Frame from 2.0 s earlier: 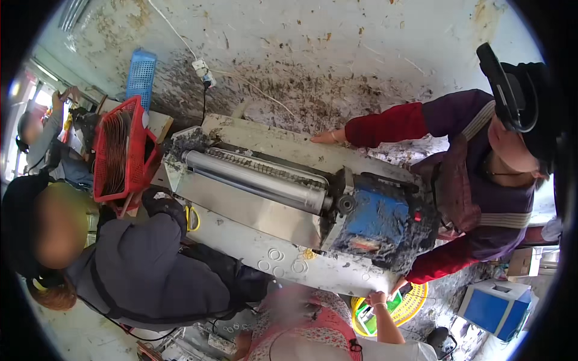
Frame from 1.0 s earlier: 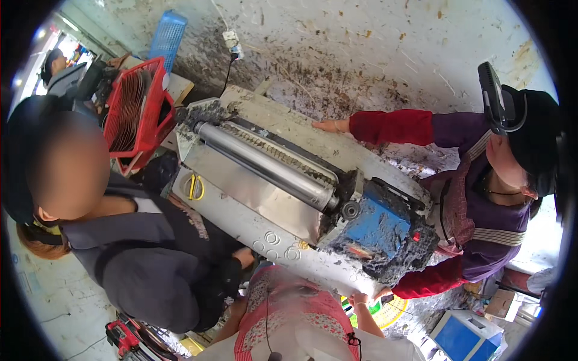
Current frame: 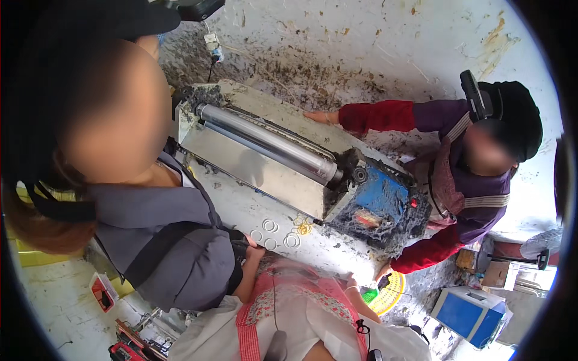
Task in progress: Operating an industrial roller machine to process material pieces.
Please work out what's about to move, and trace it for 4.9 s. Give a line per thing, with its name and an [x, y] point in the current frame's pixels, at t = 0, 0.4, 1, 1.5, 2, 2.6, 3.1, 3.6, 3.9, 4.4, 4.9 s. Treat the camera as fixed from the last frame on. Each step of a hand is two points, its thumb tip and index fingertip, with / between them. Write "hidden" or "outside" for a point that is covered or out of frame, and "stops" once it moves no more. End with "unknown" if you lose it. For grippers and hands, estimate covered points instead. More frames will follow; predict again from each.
white work table with blue roller machine: [298, 180] [297, 176] [295, 184] [299, 184] [300, 183] [295, 175] [298, 179] [299, 181] [297, 187] [284, 213] [284, 213]
left hand: [249, 237]/[254, 232] [263, 237]/[259, 229] [253, 237]/[247, 231] [252, 239]/[242, 230] [251, 230]/[243, 225] [247, 225]/[254, 220] [246, 226]/[253, 222] [253, 224]/[258, 219] [261, 239]/[262, 234] [282, 277]/[283, 274] [291, 308]/[291, 308]
right hand: [355, 270]/[342, 274] [350, 270]/[338, 270] [342, 276]/[330, 275] [352, 275]/[343, 274] [361, 272]/[349, 268] [365, 269]/[353, 263] [366, 267]/[353, 264] [373, 261]/[362, 259] [380, 249]/[370, 251] [361, 235]/[367, 233] [347, 256]/[358, 247]

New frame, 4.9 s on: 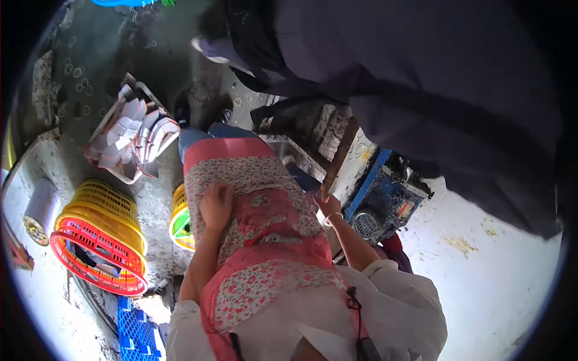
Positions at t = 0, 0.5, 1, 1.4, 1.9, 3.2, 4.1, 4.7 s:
left hand: [229, 189]/[225, 189] [223, 206]/[221, 205] [213, 204]/[206, 204] [193, 207]/[188, 205] [166, 196]/[160, 196] [125, 151]/[128, 151] [48, 223]/[39, 216] unknown
right hand: [315, 197]/[323, 199] [325, 191]/[337, 197] [310, 191]/[319, 192] [291, 185]/[297, 185] [269, 168]/[274, 169] [112, 64]/[116, 63] unknown

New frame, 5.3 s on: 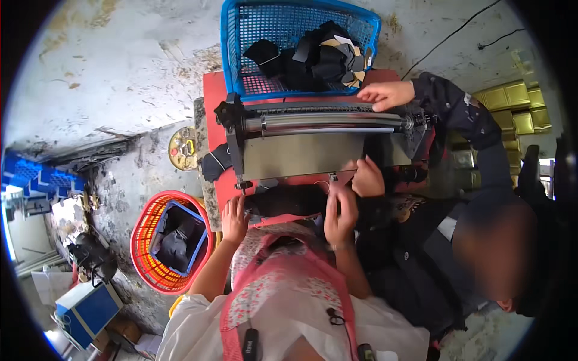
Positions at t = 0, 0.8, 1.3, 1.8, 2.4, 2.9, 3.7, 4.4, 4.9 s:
black fabric strip: hidden hidden hidden hidden hidden hidden [308, 180] [305, 175] [307, 154]
left hand: [249, 215]/[242, 197] [246, 210]/[245, 207] [242, 216]/[241, 211] [268, 213]/[265, 207] [277, 199]/[272, 194] [275, 216]/[274, 209] [272, 148]/[279, 143] [291, 89]/[285, 72] [298, 120]/[295, 114]
right hand: [334, 195]/[334, 189] [301, 110]/[310, 120] [306, 111]/[311, 119] [319, 148]/[317, 153] [224, 185]/[242, 191] [240, 209]/[233, 201] [323, 183]/[326, 178] [317, 174]/[322, 166] [319, 146]/[328, 139]

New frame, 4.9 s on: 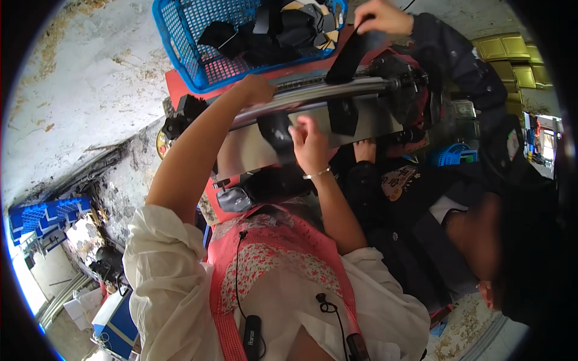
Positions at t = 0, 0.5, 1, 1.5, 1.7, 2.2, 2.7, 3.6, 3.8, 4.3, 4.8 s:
black fabric strip: [280, 137] [277, 91] [246, 34] hidden hidden hidden hidden hidden hidden hidden hidden
black fabric strip: hidden hidden [268, 186] [282, 145] [287, 135] [262, 57] hidden hidden hidden hidden hidden
black fabric strip: hidden hidden hidden hidden hidden hidden [270, 195] [284, 164] [282, 144] [271, 87] hidden
left hand: [267, 99]/[264, 93] [263, 28]/[251, 30] outside [263, 98]/[259, 95] [276, 78]/[272, 71] outside [258, 75]/[281, 62] [256, 89]/[260, 87] [259, 99]/[259, 94] [254, 27]/[253, 14] [255, 80]/[254, 79]
right hand: [291, 126]/[301, 116] [241, 196]/[240, 190] [244, 197]/[246, 194] [288, 126]/[304, 114] [248, 198]/[248, 192] [248, 198]/[246, 193] [265, 195]/[265, 193] [290, 154]/[296, 140] [290, 125]/[301, 113] [255, 182]/[255, 176] [285, 131]/[298, 119]

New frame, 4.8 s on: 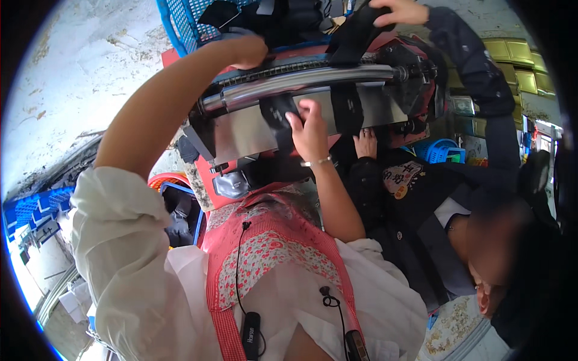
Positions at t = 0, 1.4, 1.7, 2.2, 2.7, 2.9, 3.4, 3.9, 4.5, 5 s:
black fabric strip: hidden [287, 119] [272, 57] hidden hidden hidden hidden hidden hidden hidden
black fabric strip: hidden hidden hidden [282, 128] [277, 67] [265, 34] hidden hidden hidden hidden
black fabric strip: hidden hidden hidden hidden hidden hidden [256, 182] [291, 117] [265, 39] [241, 31]
left hand: [258, 61]/[256, 60] [271, 51]/[271, 40] outside [260, 79]/[259, 73] outside outside [226, 8]/outside [272, 72]/[268, 60] outside [226, 8]/outside
right hand: [289, 116]/[303, 104] [235, 184]/[232, 177] [230, 187]/[230, 185] [292, 116]/[301, 107] [226, 189]/[224, 184] [228, 186]/[226, 182] [237, 193]/[236, 189] [243, 171]/[247, 166] [247, 182]/[246, 176] [240, 185]/[240, 181]

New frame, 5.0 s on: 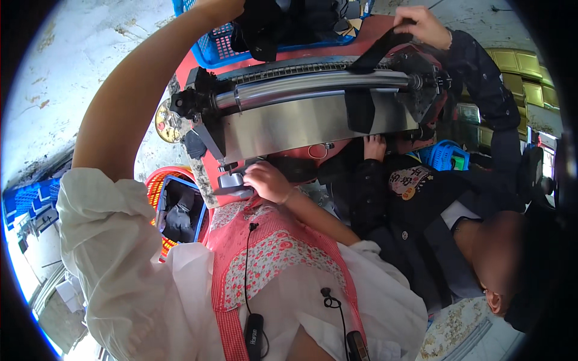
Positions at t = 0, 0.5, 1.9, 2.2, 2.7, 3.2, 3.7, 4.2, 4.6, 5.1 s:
black fabric strip: [269, 176] [306, 117] hidden hidden hidden hidden hidden hidden hidden hidden
black fabric strip: hidden hidden [302, 118] [296, 86] [266, 34] hidden hidden hidden hidden hidden
black fabric strip: hidden hidden hidden hidden [264, 178] [297, 128] [294, 68] hidden hidden hidden
black fabric strip: hidden hidden hidden hidden hidden hidden hidden [297, 127] [291, 86] [271, 44]
black fabric strip: hidden hidden hidden hidden hidden hidden hidden hidden [278, 173] [291, 139]
left hand: [243, 2]/outside [289, 74]/[282, 64] [287, 74]/[285, 67] [285, 17]/[284, 4] outside [272, 65]/[275, 66] [278, 3]/outside [283, 83]/[276, 73] [287, 20]/[285, 5] [266, 47]/[270, 39]
right hand: [248, 183]/[248, 180] [264, 161]/[268, 158] [264, 157]/[265, 153] [236, 182]/[237, 177] [242, 188]/[239, 182] [313, 110]/[321, 104] [231, 190]/[232, 187] [295, 121]/[310, 108] [227, 176]/[228, 172] [306, 138]/[316, 128]

